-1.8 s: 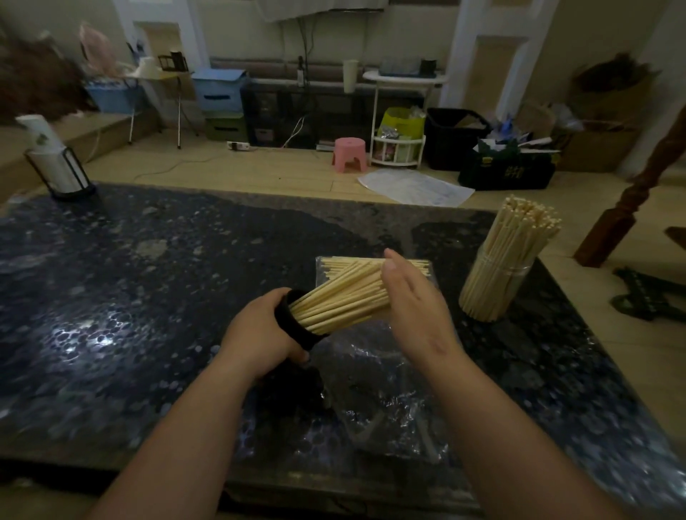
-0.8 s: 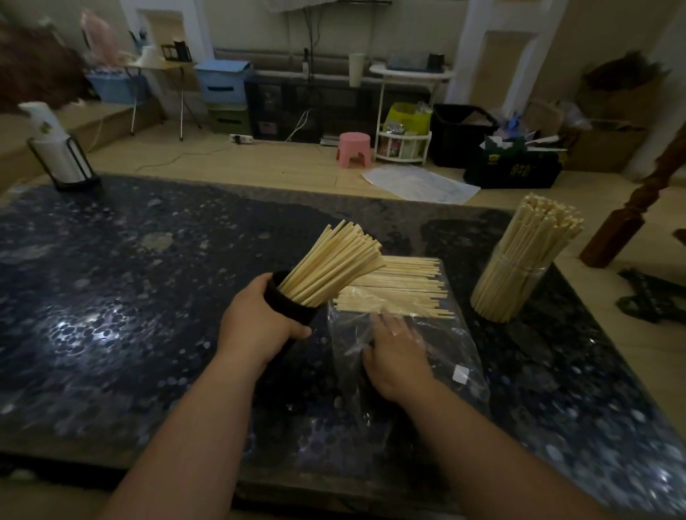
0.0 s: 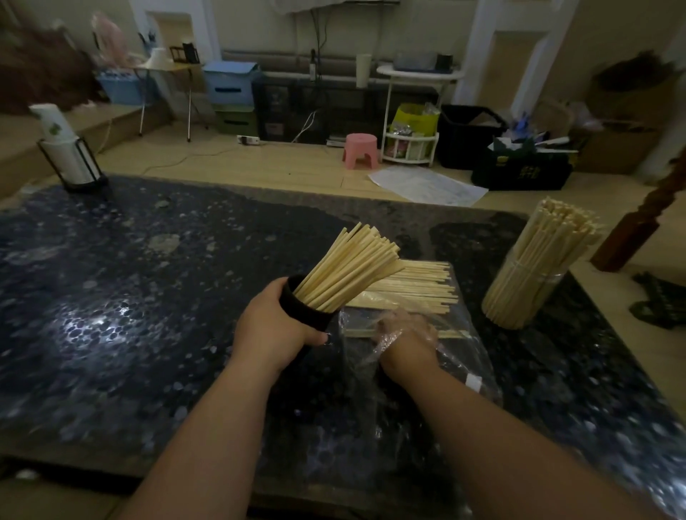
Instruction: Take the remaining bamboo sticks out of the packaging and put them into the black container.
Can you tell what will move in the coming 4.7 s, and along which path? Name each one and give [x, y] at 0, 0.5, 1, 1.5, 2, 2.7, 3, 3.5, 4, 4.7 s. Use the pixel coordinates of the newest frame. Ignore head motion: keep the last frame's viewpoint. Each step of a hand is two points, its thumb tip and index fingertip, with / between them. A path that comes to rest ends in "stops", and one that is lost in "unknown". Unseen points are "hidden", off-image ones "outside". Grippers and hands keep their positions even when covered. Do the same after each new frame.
black cylindrical container: [302, 310] [309, 315] [307, 317] [309, 319] [309, 322] [310, 327] [319, 330] [318, 334] [321, 337] [309, 327]
small bunch of bamboo sticks: [407, 333] [416, 372] [426, 392] [448, 354] [448, 320] [461, 283] [421, 306] [389, 314] hidden hidden
left hand: [325, 341]/[304, 284] [336, 346]/[314, 286] [332, 349]/[312, 288] [333, 352]/[312, 286] [330, 356]/[316, 292] [331, 362]/[318, 295] [335, 367]/[333, 305] [333, 373]/[328, 302] [335, 375]/[331, 303] [326, 362]/[316, 300]
right hand: [374, 345]/[375, 325] [386, 369]/[386, 358] [401, 376]/[398, 372] [390, 348]/[401, 347] [416, 298]/[420, 309] [460, 255]/[443, 270] [397, 296]/[404, 281] [419, 276]/[425, 264] [430, 282]/[421, 258] [447, 289]/[431, 285]

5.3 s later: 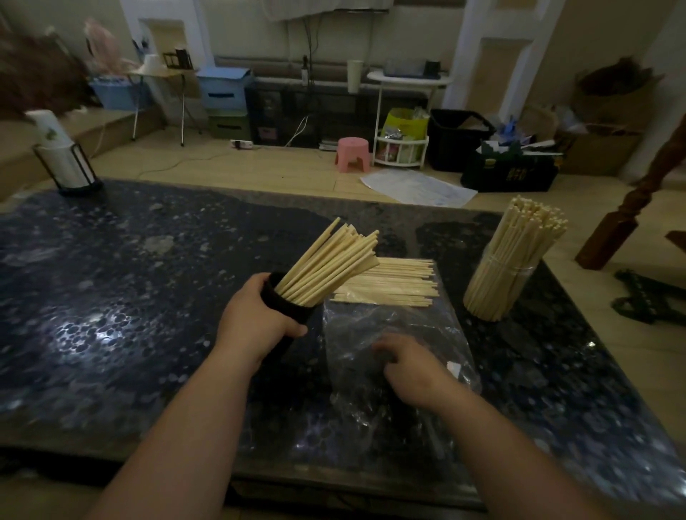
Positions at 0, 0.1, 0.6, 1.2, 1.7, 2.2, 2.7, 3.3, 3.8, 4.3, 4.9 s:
black cylindrical container: [282, 307] [281, 306] [278, 301] [284, 302] [288, 303] [297, 310] [300, 313] [298, 319] [300, 324] [303, 322] [306, 323]
small bunch of bamboo sticks: hidden hidden [381, 299] [381, 307] [393, 344] [404, 373] [422, 374] [434, 285] [432, 258] [392, 292] [365, 304]
left hand: [307, 333]/[283, 279] [306, 332]/[280, 278] [303, 326]/[276, 274] [308, 327]/[283, 276] [312, 330]/[287, 277] [319, 339]/[296, 283] [323, 342]/[301, 285] [315, 349]/[308, 293] [315, 354]/[310, 295] [316, 355]/[313, 291] [317, 358]/[316, 292]
right hand: [387, 365]/[364, 350] [380, 366]/[373, 329] [345, 315]/[356, 285] [344, 338]/[357, 305] [365, 345]/[366, 337] [377, 363]/[373, 359] [390, 365]/[382, 342] [407, 267]/[415, 287] [432, 237]/[412, 240] [379, 269]/[388, 271] [396, 266]/[392, 259]

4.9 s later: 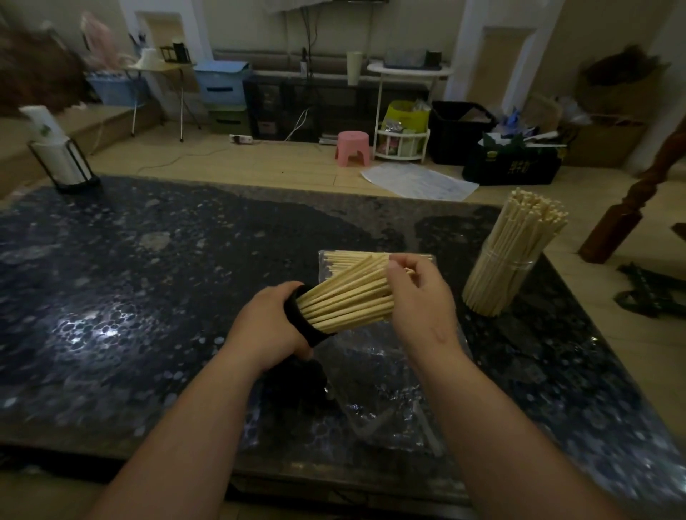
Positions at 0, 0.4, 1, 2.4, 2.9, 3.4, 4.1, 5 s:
black cylindrical container: [300, 319] [297, 320] [283, 298] [287, 279] [290, 283] [290, 293] [300, 296] [296, 300]
pile of bamboo sticks: [354, 261] [354, 261] [354, 261] [354, 262] [360, 318] [371, 353] [382, 342] [382, 342]
small bunch of bamboo sticks: hidden hidden hidden hidden hidden hidden [399, 367] [419, 376]
left hand: [312, 355]/[311, 288] [310, 353]/[305, 286] [306, 321]/[281, 271] [315, 286]/[275, 249] [321, 298]/[281, 256] [324, 310]/[277, 264] [335, 313]/[289, 268] [322, 316]/[285, 271]
right hand: [391, 262]/[386, 254] [391, 260]/[390, 244] [372, 366]/[353, 346] [345, 265]/[362, 266] [353, 322]/[368, 318] [367, 358]/[368, 336] [377, 366]/[369, 350] [369, 358]/[371, 351]

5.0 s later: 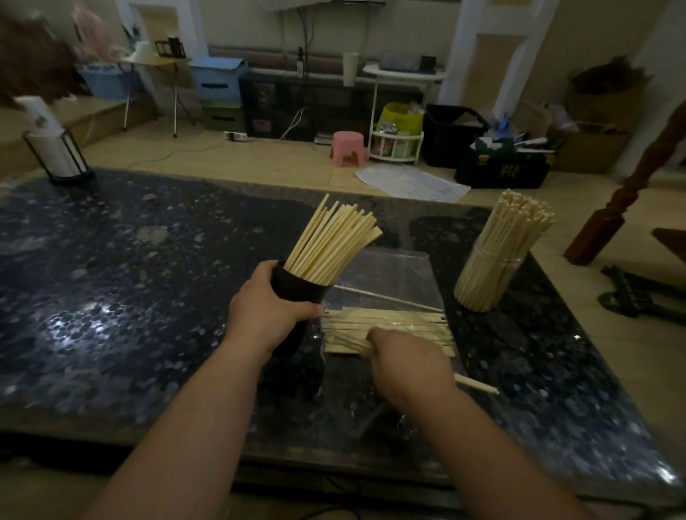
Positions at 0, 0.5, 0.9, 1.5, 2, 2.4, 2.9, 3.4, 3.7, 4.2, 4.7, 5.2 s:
black cylindrical container: [296, 292] [290, 293] [297, 303] [300, 307] [305, 312] [308, 314] [295, 303] stops
small bunch of bamboo sticks: [413, 365] [412, 313] [414, 274] [405, 270] [367, 290] hidden hidden hidden hidden hidden hidden hidden
small bunch of bamboo sticks: hidden hidden hidden hidden hidden hidden hidden hidden [388, 350] [389, 362] [393, 369] [402, 361]
left hand: [321, 307]/[285, 264] [314, 311]/[282, 264] [315, 329]/[292, 277] [316, 332]/[298, 276] [320, 343]/[311, 285] [323, 346]/[314, 287] [313, 330]/[291, 273] [313, 326]/[289, 275] stops
right hand: [366, 347]/[367, 342] [365, 293]/[386, 316] [387, 270]/[397, 272] [395, 245]/[386, 259] [410, 253]/[394, 261] [393, 263]/[382, 250] [400, 270]/[389, 277] [366, 346]/[359, 352] [378, 367]/[366, 339] [358, 358]/[359, 343] [363, 361]/[363, 349] [360, 348]/[359, 336]

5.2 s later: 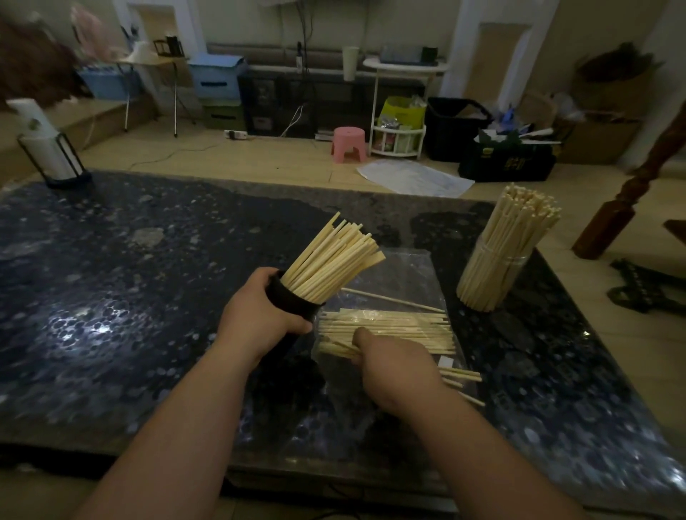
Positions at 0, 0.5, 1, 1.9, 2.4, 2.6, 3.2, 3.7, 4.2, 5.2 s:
black cylindrical container: [288, 302] [286, 303] [289, 306] [297, 309] [304, 314] [303, 315] [297, 308] [284, 303] stops
small bunch of bamboo sticks: [401, 367] [409, 308] [417, 262] [391, 282] [366, 294] [361, 296] hidden hidden hidden hidden
left hand: [311, 328]/[287, 275] [309, 327]/[284, 274] [311, 334]/[290, 279] [315, 339]/[306, 280] [319, 347]/[314, 282] [319, 347]/[314, 283] [315, 339]/[304, 280] [307, 330]/[285, 272] [310, 332]/[289, 274] [312, 330]/[292, 273]
right hand: [357, 353]/[357, 341] [381, 283]/[394, 306] [403, 251]/[402, 248] [400, 245]/[387, 268] [410, 252]/[386, 258] [393, 264]/[397, 245] [402, 251]/[390, 239] [373, 325]/[371, 329] [374, 359]/[359, 335] [361, 354]/[357, 345]

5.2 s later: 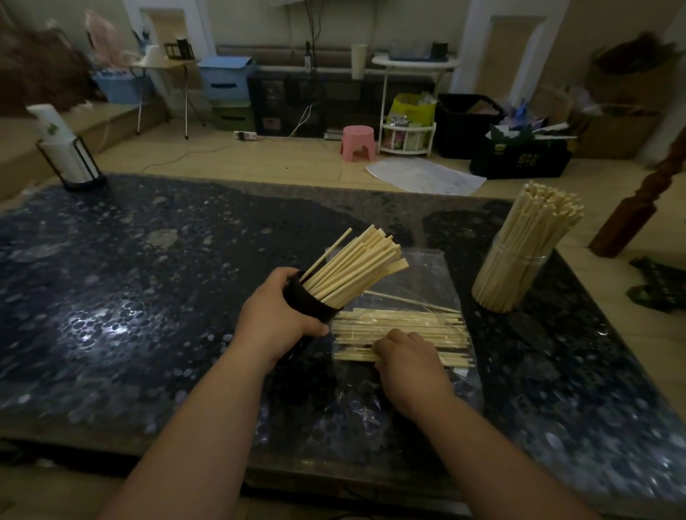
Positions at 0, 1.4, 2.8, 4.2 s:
black cylindrical container: [304, 303] [305, 301] [309, 309] [318, 319]
small bunch of bamboo sticks: [402, 358] [412, 356] [410, 281] [362, 306]
left hand: [327, 332]/[307, 274] [328, 329]/[305, 271] [329, 340]/[313, 279] [336, 352]/[328, 290]
right hand: [376, 355]/[372, 346] [376, 341]/[370, 329] [408, 249]/[392, 263] [392, 267]/[391, 249]

